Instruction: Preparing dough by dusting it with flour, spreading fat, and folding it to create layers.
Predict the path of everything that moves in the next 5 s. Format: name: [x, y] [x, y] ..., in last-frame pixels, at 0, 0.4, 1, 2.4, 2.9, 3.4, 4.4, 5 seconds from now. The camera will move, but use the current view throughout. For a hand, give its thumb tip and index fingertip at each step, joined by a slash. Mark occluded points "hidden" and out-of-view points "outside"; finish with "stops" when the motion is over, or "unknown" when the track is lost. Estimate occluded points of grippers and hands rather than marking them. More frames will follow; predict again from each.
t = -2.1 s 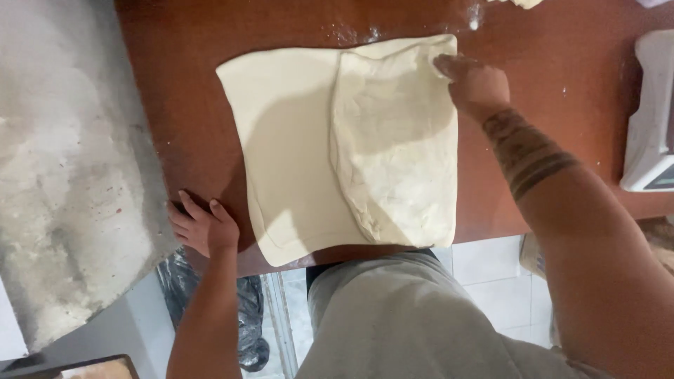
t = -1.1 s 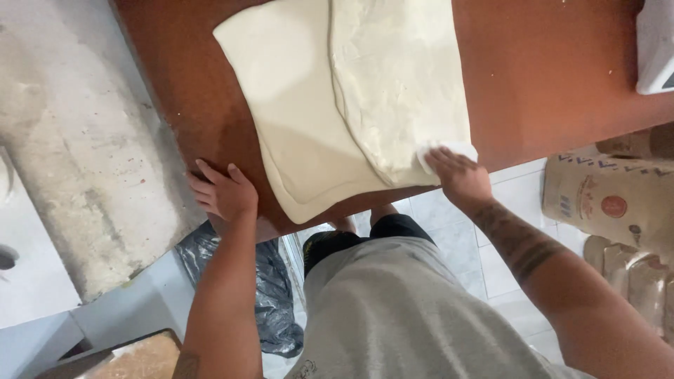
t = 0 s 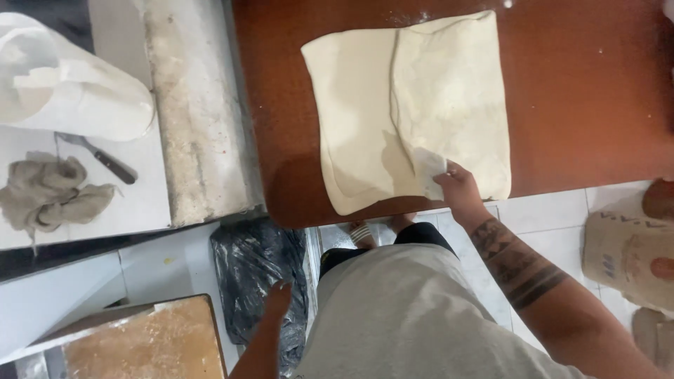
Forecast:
white plastic dough scraper: [429, 172] [374, 190] [522, 200] hidden hidden hidden hidden hidden
white plastic flour pitcher: [72, 84] [72, 84] [72, 84] [72, 84] [72, 84] [207, 80] [599, 49] [597, 52]
left hand: [289, 282]/[284, 279] [287, 274]/[291, 271] [318, 244]/[318, 246] [390, 256]/[379, 257] [312, 273]/[311, 275] [312, 281]/[311, 273] [388, 281]/[382, 278] [390, 283]/[384, 281]
right hand: [436, 178]/[427, 165] [386, 208]/[358, 193] [542, 202]/[549, 192] [523, 98]/[506, 104] [189, 95]/[181, 61] [253, 76]/[269, 81] [616, 64]/[631, 65] [617, 63]/[642, 58]

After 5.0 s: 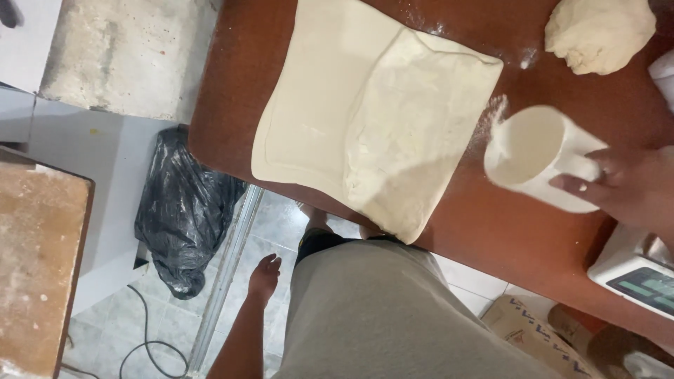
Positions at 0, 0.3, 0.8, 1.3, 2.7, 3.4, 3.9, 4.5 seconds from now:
white plastic flour pitcher: [543, 158] [530, 161] [496, 127] [460, 99] [551, 94] [493, 57] [471, 92] [436, 174]
left hand: [278, 260]/[277, 255] [276, 259]/[276, 255] [271, 265]/[272, 260] [268, 272]/[269, 268] [276, 262]/[275, 257] [275, 279]/[276, 272] [283, 285]/[287, 271] [285, 268]/[283, 263]
right hand: [554, 178]/[580, 187] [545, 183]/[572, 189] [510, 156]/[525, 148] [470, 113]/[490, 108] [558, 95]/[571, 96] [495, 58]/[513, 74] [477, 110]/[498, 103] [453, 198]/[448, 175]

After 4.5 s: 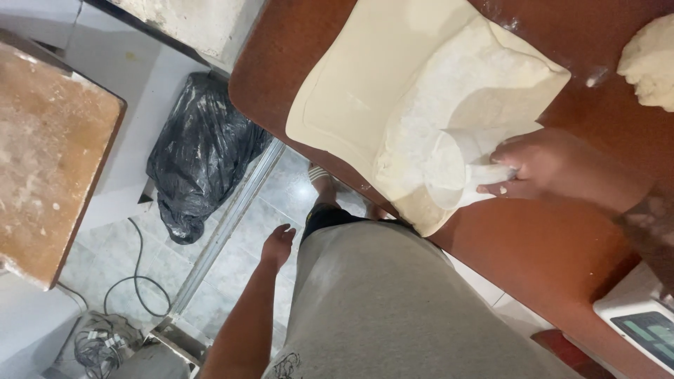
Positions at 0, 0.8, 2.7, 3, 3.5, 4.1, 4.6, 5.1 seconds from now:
rolled dough sheet: [416, 105] [416, 105] [416, 105] [436, 99] [428, 96] [461, 95] [470, 124] [462, 129]
white plastic flour pitcher: [474, 166] [519, 202] [664, 198] [668, 196] outside outside stops
left hand: [292, 230]/[289, 226] [295, 222]/[293, 217] [281, 139]/[272, 125] [323, 97]/[305, 83] [331, 83]/[330, 88] [385, 138]/[391, 132] [473, 217]/[484, 194] [498, 167]/[499, 153]
right hand: [487, 193]/[487, 169] [521, 231]/[518, 207] [665, 225]/[656, 228] [516, 111]/[517, 114] outside outside [609, 67]/[611, 50] [584, 73]/[593, 57]

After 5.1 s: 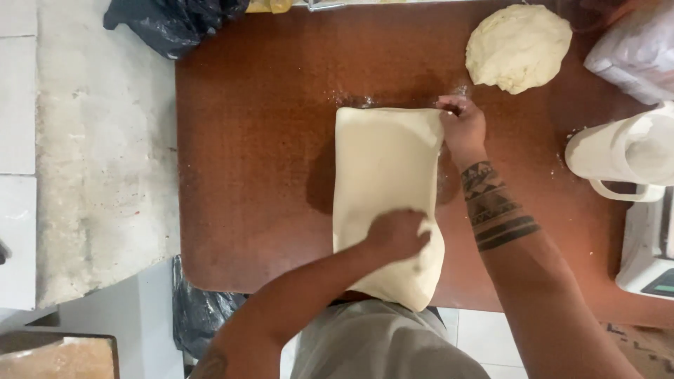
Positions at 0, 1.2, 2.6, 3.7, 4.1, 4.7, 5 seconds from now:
rolled dough sheet: [388, 202] [388, 203] [388, 202] [378, 191] stops
left hand: [427, 233]/[423, 215] [377, 106]/[372, 102] [386, 182]/[379, 149] [373, 259]/[367, 225] [369, 271]/[366, 241] [371, 291]/[371, 257] [369, 294]/[372, 254]
right hand: [446, 114]/[443, 101] [396, 90]/[405, 101] [414, 123]/[430, 100] [407, 209]/[426, 183] [395, 231]/[422, 206] [376, 268]/[406, 245] [372, 267]/[404, 244]

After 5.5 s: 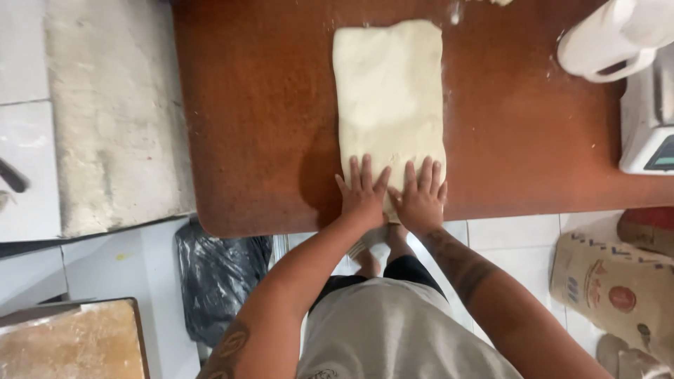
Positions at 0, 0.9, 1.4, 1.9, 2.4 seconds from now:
left hand: [389, 216]/[390, 168] [402, 208]/[393, 159] [414, 200]/[388, 161] [377, 228]/[355, 203] outside
right hand: [391, 192]/[410, 164] [405, 56]/[421, 17] [387, 50]/[391, 23] [391, 93]/[395, 50] [335, 252]/[337, 232]

